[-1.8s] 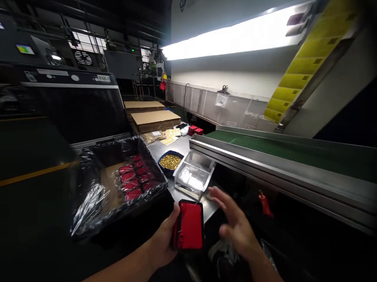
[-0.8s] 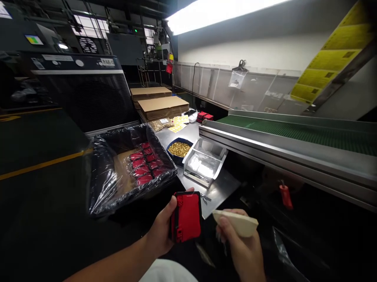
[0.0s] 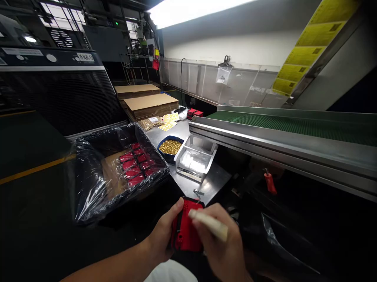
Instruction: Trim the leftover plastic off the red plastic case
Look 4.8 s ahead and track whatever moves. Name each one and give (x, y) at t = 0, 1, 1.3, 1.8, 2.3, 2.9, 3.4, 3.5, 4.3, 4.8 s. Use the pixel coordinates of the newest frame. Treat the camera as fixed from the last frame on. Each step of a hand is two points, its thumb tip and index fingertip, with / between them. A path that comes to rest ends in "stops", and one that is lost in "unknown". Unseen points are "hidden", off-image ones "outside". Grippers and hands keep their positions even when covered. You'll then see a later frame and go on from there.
red and black plastic case: (188, 227) (191, 225) (195, 224) (188, 226) (182, 213) (181, 227) (178, 225) (177, 228) (171, 224) (175, 228)
flat beige scraper: (209, 224) (206, 244) (235, 220) (225, 184) (217, 178) stops
metal nail clippers: (198, 193) (198, 193) (198, 193) (198, 193) (198, 193) (198, 193) (198, 193) (198, 193) (203, 192) (207, 198)
left hand: (182, 200)/(197, 215) (187, 201)/(203, 218) (186, 196)/(206, 211) (175, 197)/(197, 202) (187, 233)/(191, 197) (188, 251)/(192, 204) (169, 241)/(190, 205) (165, 226)/(189, 203) (157, 212)/(185, 198) (179, 280)/(188, 202)
right hand: (195, 230)/(195, 229) (199, 234)/(200, 232) (222, 214)/(222, 209) (222, 182)/(225, 183) (212, 188)/(210, 186) (192, 228)/(193, 207) (205, 212)/(198, 220) (206, 210)/(199, 217) (202, 194)/(205, 191) (213, 198)/(211, 197)

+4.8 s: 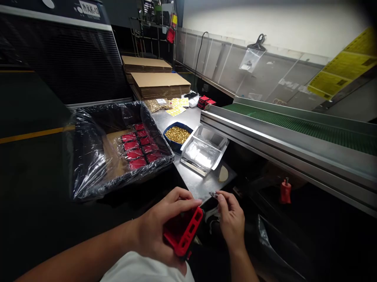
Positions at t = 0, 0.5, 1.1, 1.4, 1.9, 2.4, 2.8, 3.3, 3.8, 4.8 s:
red and black plastic case: (184, 230) (187, 241) (162, 250) (153, 252) (157, 253) (168, 236) (168, 244) (171, 250) (172, 241) (174, 242)
metal nail clippers: (214, 195) (230, 225) (208, 199) (213, 201) (202, 207) (180, 219) (176, 218) (178, 220) (177, 222) (182, 217)
left hand: outside/(202, 203) outside/(205, 213) (175, 243)/(175, 224) (165, 226)/(159, 226) (174, 220)/(178, 234) (163, 193)/(184, 202) (165, 194)/(187, 202) (169, 198)/(189, 208) (166, 195)/(187, 201) (168, 194)/(189, 203)
right hand: (220, 196)/(217, 194) (235, 229)/(234, 213) (206, 199)/(210, 197) (211, 203)/(213, 201) (202, 210)/(203, 207) (182, 231)/(181, 222) (175, 227)/(176, 223) (183, 229)/(179, 228) (179, 229)/(175, 232) (186, 234)/(186, 218)

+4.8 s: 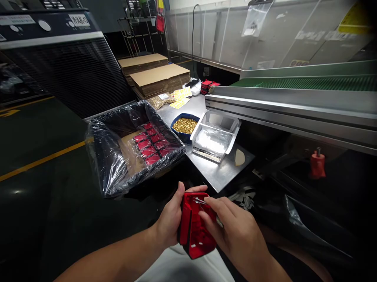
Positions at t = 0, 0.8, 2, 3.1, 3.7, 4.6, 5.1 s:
red and black plastic case: (197, 225) (198, 230) (216, 214) (222, 231) (225, 223) (231, 220) (231, 224)
metal nail clippers: (200, 201) (207, 208) (247, 205) (230, 197) (264, 188) (266, 197) (262, 201)
left hand: (183, 182)/(206, 188) (186, 185)/(210, 192) (195, 190)/(207, 197) (228, 261)/(228, 217) (223, 252)/(213, 210) (229, 242)/(222, 209) (233, 243)/(222, 218)
right hand: (207, 217)/(204, 201) (205, 213)/(203, 215) (254, 208)/(235, 206) (234, 198)/(228, 211) (265, 195)/(244, 195) (270, 197)/(247, 202) (268, 202)/(246, 209)

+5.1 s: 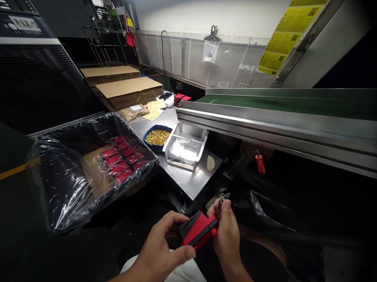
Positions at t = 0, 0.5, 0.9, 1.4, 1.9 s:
red and black plastic case: (199, 230) (184, 245) (150, 229) (149, 227) (148, 221)
metal nail clippers: (220, 203) (207, 199) (190, 183) (174, 180) (174, 180)
left hand: (196, 249)/(191, 226) (185, 234)/(195, 222) (139, 204)/(173, 215) (137, 230)/(162, 200) (149, 252)/(157, 202)
right hand: (227, 202)/(213, 212) (214, 200)/(204, 206) (188, 183)/(193, 182) (178, 187)/(182, 183) (156, 205)/(158, 194)

